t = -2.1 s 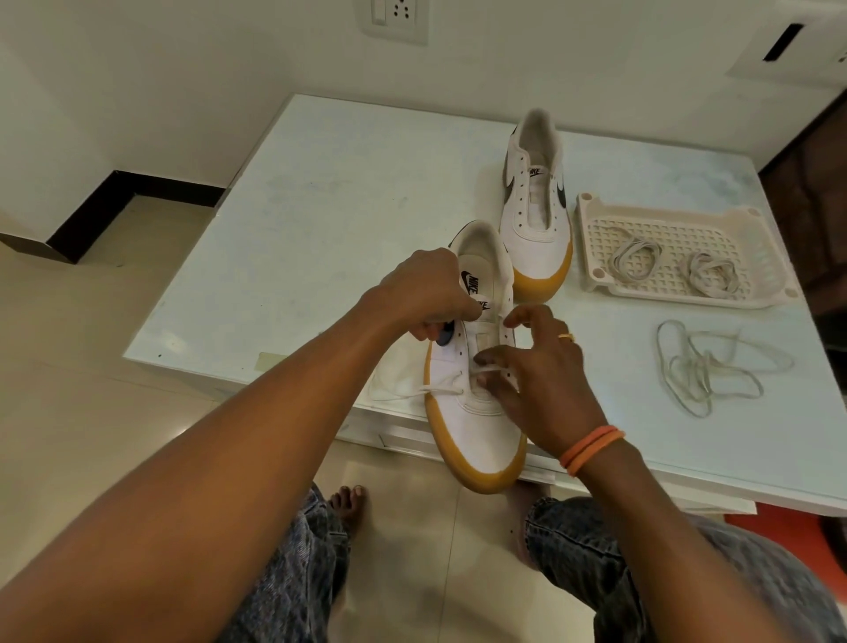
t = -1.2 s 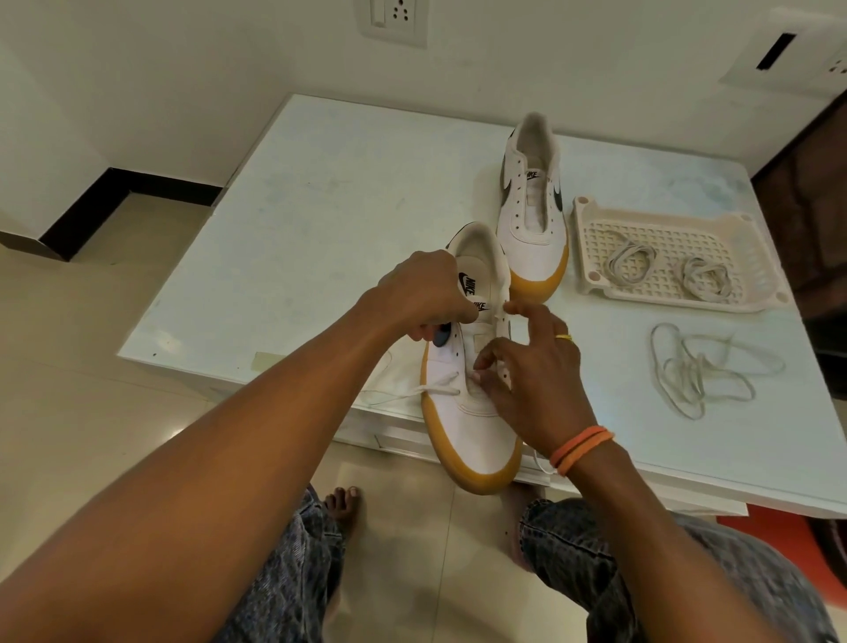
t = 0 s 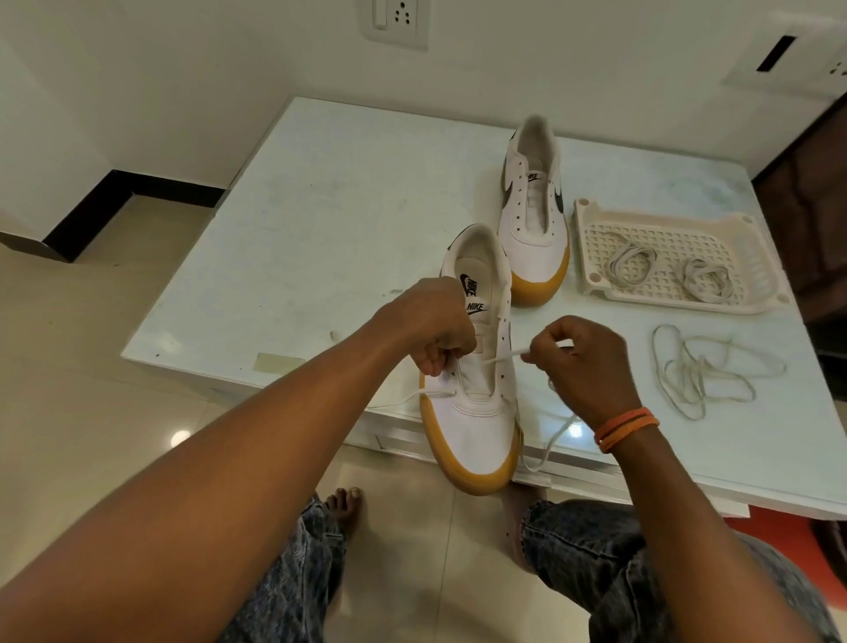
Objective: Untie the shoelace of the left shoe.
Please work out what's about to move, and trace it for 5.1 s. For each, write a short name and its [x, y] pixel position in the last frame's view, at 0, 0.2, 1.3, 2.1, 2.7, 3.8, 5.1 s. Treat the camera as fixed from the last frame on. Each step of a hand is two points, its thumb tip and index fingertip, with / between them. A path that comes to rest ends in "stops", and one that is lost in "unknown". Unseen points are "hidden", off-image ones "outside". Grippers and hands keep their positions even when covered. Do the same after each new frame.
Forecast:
white shoelace: [513, 355] [574, 348] [467, 396] [441, 375] [420, 364] [517, 381] [405, 362]
left hand: [458, 351]/[449, 356] [470, 350]/[448, 353] [468, 390]/[467, 393] [452, 364]/[443, 349] [399, 332]/[388, 323] [471, 383]/[469, 373] [402, 333]/[389, 307]
right hand: [542, 337]/[541, 350] [589, 331]/[586, 343] [506, 355]/[497, 340] [492, 358]/[486, 340] [495, 354]/[488, 340] [589, 339]/[599, 323] [536, 359]/[489, 314]

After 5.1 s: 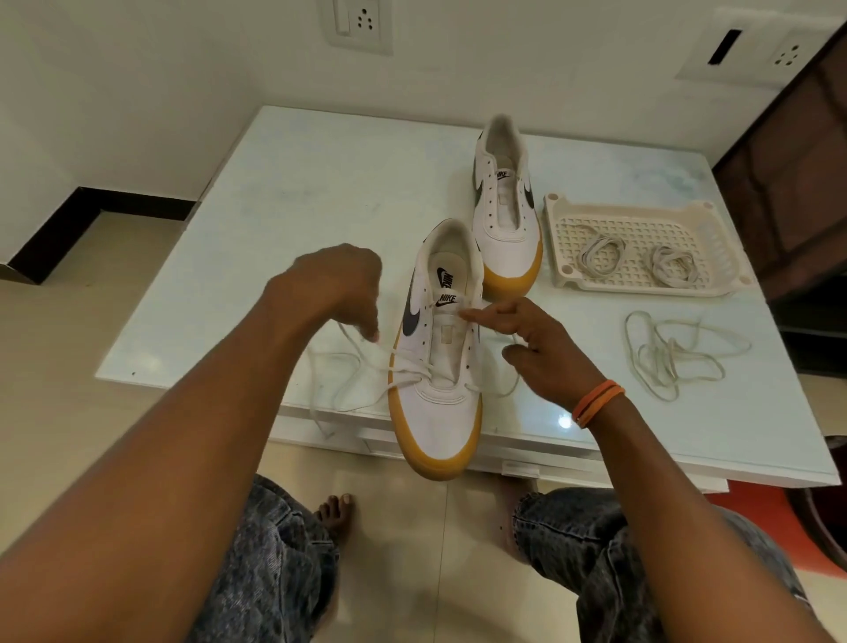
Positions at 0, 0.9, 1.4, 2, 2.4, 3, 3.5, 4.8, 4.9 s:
white shoelace: [384, 363] [490, 380] [493, 383] [385, 363] [415, 374] [376, 339] [407, 376] stops
left hand: [379, 335]/[365, 310] [450, 385]/[449, 373] [451, 383]/[448, 369] [371, 348]/[359, 333] [446, 374]/[438, 362] [329, 293]/[321, 274] [441, 382]/[439, 370] [462, 358]/[458, 350] [476, 354]/[476, 343]
right hand: [512, 352]/[464, 311] [587, 316]/[568, 325] [602, 286]/[600, 298] [434, 415]/[473, 431] [435, 414]/[472, 427] [434, 414]/[471, 429] [435, 414]/[471, 425] [432, 367]/[463, 317] [444, 355]/[456, 332]

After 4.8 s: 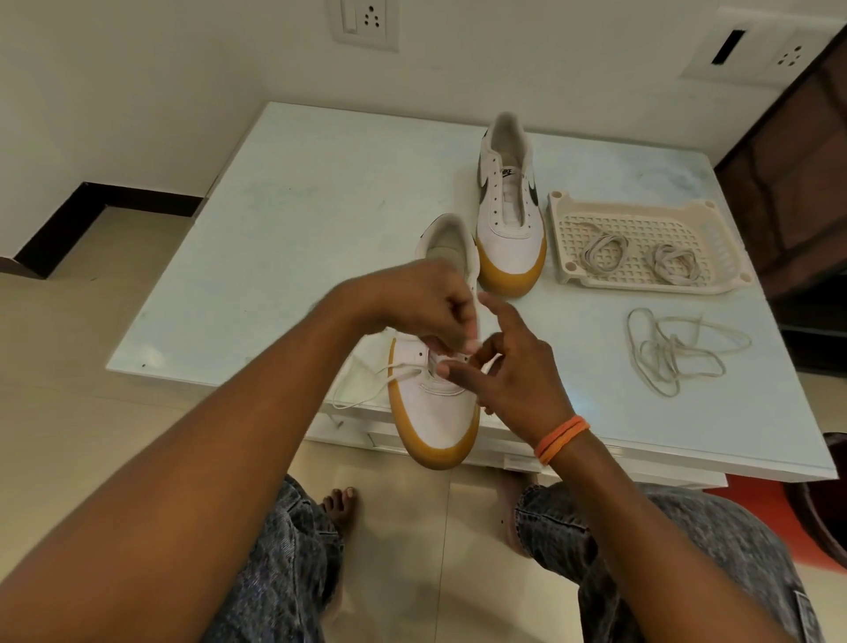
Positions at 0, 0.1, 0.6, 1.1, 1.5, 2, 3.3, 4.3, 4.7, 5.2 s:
white sneaker with yellow sole: [438, 343] [438, 343] [438, 343] [438, 343] [438, 343] [438, 343] [436, 346] [457, 349] stops
white shoelace: [417, 369] [418, 368] [489, 302] [484, 306] [508, 306] [557, 324] [514, 362] [532, 359] [570, 354] [568, 357]
left hand: [470, 351]/[465, 343] [484, 347]/[483, 337] [454, 337]/[451, 319] [478, 303]/[470, 305] [469, 311]/[460, 311] [470, 341]/[470, 335] [423, 354]/[427, 331] [449, 354]/[452, 339] stops
right hand: [440, 360]/[470, 311] [452, 348]/[463, 326] [593, 322]/[582, 323] [482, 314]/[485, 296] [572, 330]/[576, 306] [579, 317]/[574, 312] [527, 359]/[519, 365] [524, 355]/[527, 346] [490, 361]/[484, 358] [467, 377]/[461, 360]

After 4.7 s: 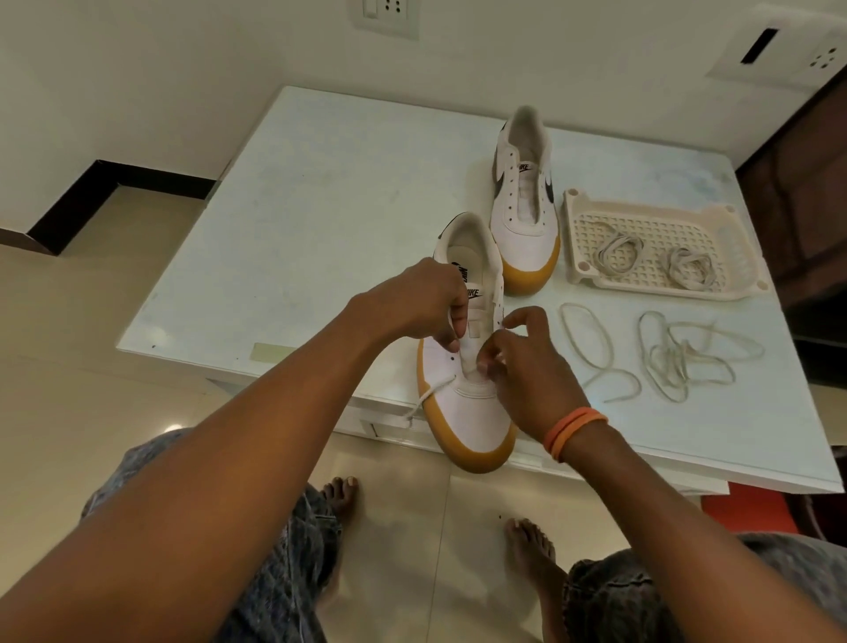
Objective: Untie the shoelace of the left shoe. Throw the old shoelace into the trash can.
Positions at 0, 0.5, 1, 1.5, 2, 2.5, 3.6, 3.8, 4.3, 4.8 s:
white sneaker with yellow sole: [467, 343] [466, 344] [468, 344] [468, 344] [467, 344] [468, 344] [434, 329] [425, 313] [423, 302] [412, 263]
white shoelace: [580, 355] [578, 358] [545, 343] [583, 343] [584, 352] [538, 334] [540, 349] [543, 348] [542, 344] [560, 337]
left hand: [460, 347]/[458, 331] [461, 346]/[459, 332] [458, 349]/[457, 333] [458, 346]/[457, 331] [460, 345]/[459, 333] [456, 348]/[457, 333] [411, 327]/[418, 313] [398, 314]/[406, 300] [468, 344]/[430, 232] [524, 334]/[535, 265]
right hand: [498, 359]/[493, 356] [474, 373]/[469, 356] [563, 329]/[560, 327] [504, 352]/[503, 349] [476, 368]/[475, 355] [530, 330]/[533, 309] [556, 343]/[549, 348] [553, 350]/[555, 344] [556, 368]/[549, 357] [543, 323]/[535, 310]

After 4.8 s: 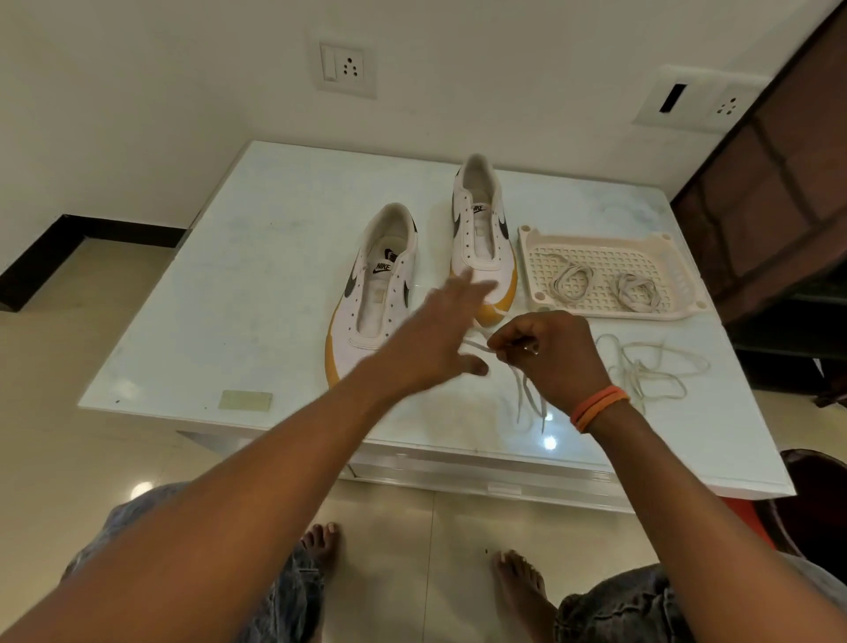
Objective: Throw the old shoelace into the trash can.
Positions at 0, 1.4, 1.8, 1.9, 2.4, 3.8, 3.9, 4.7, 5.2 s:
white shoelace: [517, 365] [517, 351] [517, 348] [502, 339] [534, 328] [520, 316] [501, 313] [537, 297] [487, 342]
left hand: [485, 364]/[490, 299] [524, 346]/[490, 268] [547, 313]/[540, 267] [534, 301]/[538, 294] [519, 321]/[518, 350] [531, 328]/[528, 358] [517, 348]/[521, 371] [502, 291]/[512, 318] [487, 273]/[502, 275]
right hand: [502, 353]/[493, 341] [530, 295]/[518, 298] [522, 286]/[506, 293] [543, 264]/[534, 270] [710, 258]/[695, 270] [544, 274]/[517, 294] [518, 283]/[508, 306] [573, 272]/[550, 304] [479, 311]/[466, 344]

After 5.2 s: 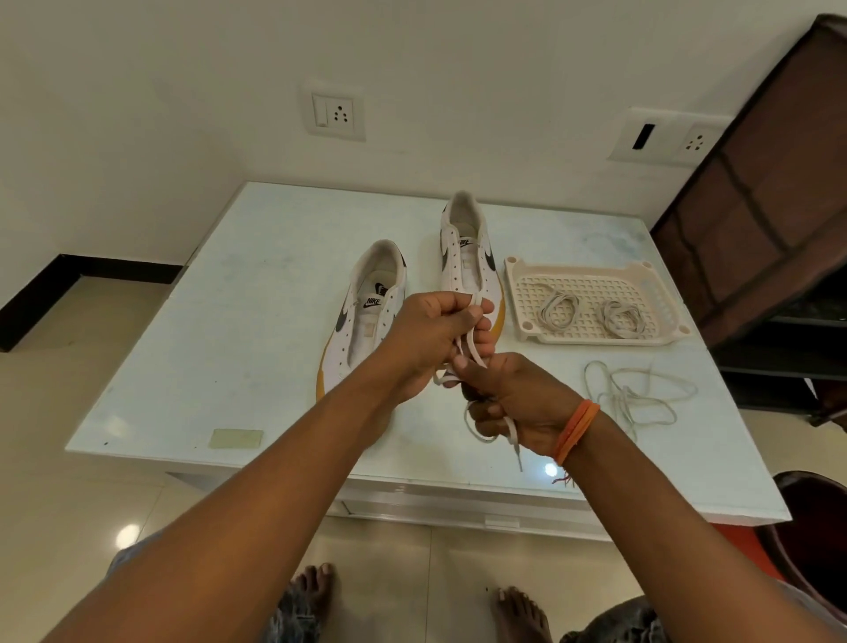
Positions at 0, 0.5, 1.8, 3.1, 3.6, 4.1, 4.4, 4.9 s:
white shoelace: [474, 375] [479, 363] [496, 379] [495, 372] [511, 348] [519, 333] [485, 347] [538, 348]
white shoelace: [629, 396] [629, 396] [629, 396] [511, 361] [531, 349] [528, 330] [497, 378] [559, 351]
left hand: [471, 308]/[486, 309] [480, 324]/[518, 335] [502, 334]/[508, 363] [485, 307]/[516, 331] [520, 328]/[536, 340] [545, 322]/[544, 331] [482, 298]/[497, 316] [550, 340]/[546, 347]
right hand: [464, 345]/[454, 378] [480, 322]/[482, 364] [581, 375]/[625, 353] [526, 332]/[528, 330] [538, 326]/[504, 325] [548, 304]/[503, 309] [548, 348]/[507, 365] [566, 341]/[518, 329]

